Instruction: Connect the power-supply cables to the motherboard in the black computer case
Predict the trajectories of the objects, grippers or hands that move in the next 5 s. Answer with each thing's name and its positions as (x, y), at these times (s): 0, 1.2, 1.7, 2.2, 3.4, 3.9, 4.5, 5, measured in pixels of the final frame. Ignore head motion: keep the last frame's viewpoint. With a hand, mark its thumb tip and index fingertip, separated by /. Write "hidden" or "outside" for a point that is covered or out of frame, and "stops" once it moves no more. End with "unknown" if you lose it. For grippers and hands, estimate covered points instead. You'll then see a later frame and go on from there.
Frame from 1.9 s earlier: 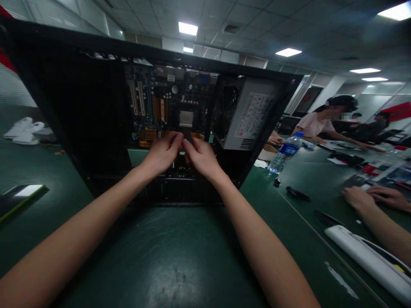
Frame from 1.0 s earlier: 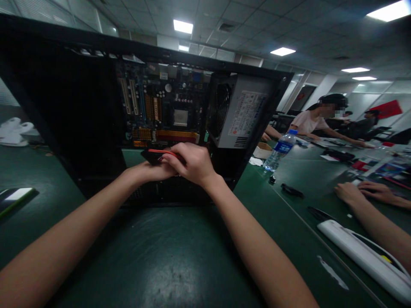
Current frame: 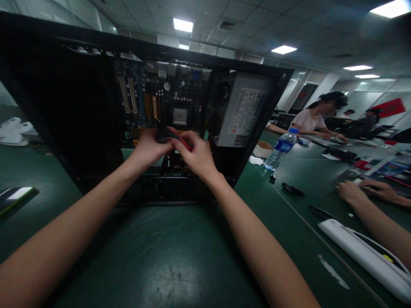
multicolored power cable bundle with black connector: (173, 137) (186, 150) (186, 150) (185, 151) (184, 152) (184, 152) (184, 153) (185, 158)
left hand: (177, 143)/(176, 138) (182, 145)/(185, 130) (184, 146)/(185, 131) (180, 147)/(185, 132) (180, 144)/(184, 133) (182, 144)/(186, 134) (183, 148)/(189, 138) (185, 154)/(187, 144)
right hand: (171, 139)/(176, 142) (180, 133)/(181, 137) (179, 135)/(184, 130) (181, 136)/(186, 129) (183, 134)/(187, 129) (183, 134)/(186, 129) (182, 135)/(185, 130) (182, 137)/(185, 132)

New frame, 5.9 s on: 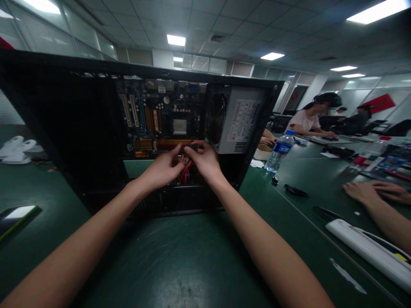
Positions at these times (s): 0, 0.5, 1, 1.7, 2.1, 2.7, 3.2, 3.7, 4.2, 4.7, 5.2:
multicolored power cable bundle with black connector: (187, 167) (186, 167) (186, 167) (182, 168) (179, 167) (178, 167) (178, 167) (182, 163) (183, 164) (181, 167) (181, 168)
left hand: (188, 161)/(188, 146) (187, 159)/(191, 159) (185, 162)/(184, 171) (180, 164)/(174, 177) (174, 162)/(170, 170) (173, 161)/(166, 167) (173, 159)/(166, 163) (180, 171)/(178, 178) (182, 166)/(176, 177) (179, 167)/(174, 178) (178, 166)/(174, 174)
right hand: (184, 147)/(190, 145) (185, 147)/(190, 145) (184, 149)/(188, 147) (182, 155)/(183, 153) (182, 154)/(182, 153) (181, 154)/(182, 153) (181, 154)/(182, 153) (185, 151)/(185, 151) (192, 161)/(189, 164) (187, 162)/(187, 166) (187, 164)/(188, 169)

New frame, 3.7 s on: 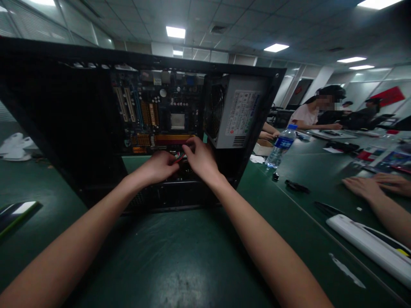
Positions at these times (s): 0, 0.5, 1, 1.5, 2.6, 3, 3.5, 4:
left hand: (178, 167)/(177, 174) (180, 162)/(174, 173) (178, 162)/(172, 174) (176, 162)/(173, 170) (174, 160)/(170, 158) (172, 164)/(180, 151) (171, 164)/(181, 149) (172, 162)/(180, 152)
right hand: (183, 146)/(184, 146) (191, 157)/(188, 159) (185, 158)/(186, 162) (186, 160)/(187, 165) (180, 160)/(181, 165) (171, 160)/(169, 156) (171, 160)/(170, 161) (171, 158)/(170, 161)

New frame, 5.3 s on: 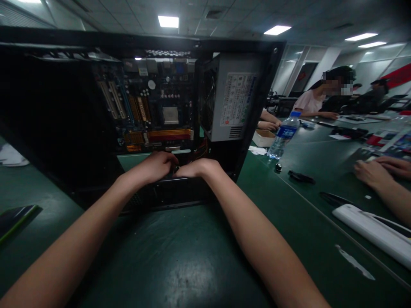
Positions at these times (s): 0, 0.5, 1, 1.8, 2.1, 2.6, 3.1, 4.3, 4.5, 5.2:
multicolored power cable bundle with black connector: (175, 168) (176, 162) (169, 143) (155, 154) (160, 145) (160, 150) (166, 232) (187, 211) (185, 211) (172, 236)
left hand: (170, 163)/(180, 167) (178, 159)/(179, 166) (167, 133)/(171, 136) (170, 159)/(169, 161) (173, 163)/(175, 167) (171, 152)/(168, 164) (171, 246)/(166, 230) (181, 246)/(189, 242) (181, 247)/(187, 247) (163, 270)/(177, 268)
right hand: (175, 183)/(180, 188) (173, 171)/(175, 178) (168, 127)/(175, 154) (153, 163)/(155, 160) (159, 149)/(171, 160) (161, 140)/(168, 169) (154, 255)/(168, 226) (178, 216)/(179, 213) (176, 222)/(176, 216) (167, 275)/(156, 247)

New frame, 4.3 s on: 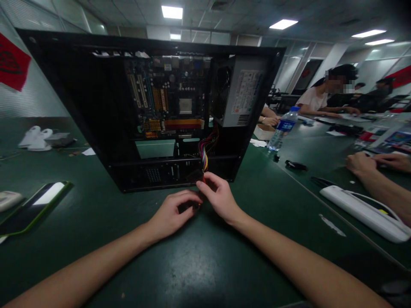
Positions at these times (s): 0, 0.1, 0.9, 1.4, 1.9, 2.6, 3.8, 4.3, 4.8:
multicolored power cable bundle with black connector: (201, 181) (200, 181) (192, 195) (195, 181) (188, 127) (187, 141) (183, 146) stops
left hand: (197, 207)/(203, 205) (197, 208)/(201, 208) (187, 217)/(197, 216) (184, 191)/(193, 194) (183, 113)/(185, 115) (181, 135)/(179, 150) (179, 139)/(176, 144) (178, 142)/(178, 150) (179, 141)/(179, 149)
right hand: (196, 183)/(195, 182) (194, 187)/(193, 184) (193, 215)/(185, 197) (194, 193)/(188, 187) (190, 95)/(187, 109) (184, 126)/(187, 126) (188, 134)/(191, 141) (187, 141)/(186, 141) (188, 140)/(186, 136)

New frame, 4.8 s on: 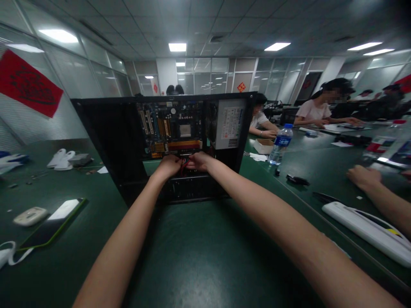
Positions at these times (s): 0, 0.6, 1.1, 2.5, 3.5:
left hand: (182, 160)/(182, 167) (182, 158)/(181, 164) (181, 156)/(179, 162) (182, 158)/(179, 164) (181, 181)/(169, 181)
right hand: (189, 159)/(187, 156) (188, 157)/(185, 155) (192, 160)/(190, 164) (191, 157)/(194, 162) (200, 178)/(209, 174)

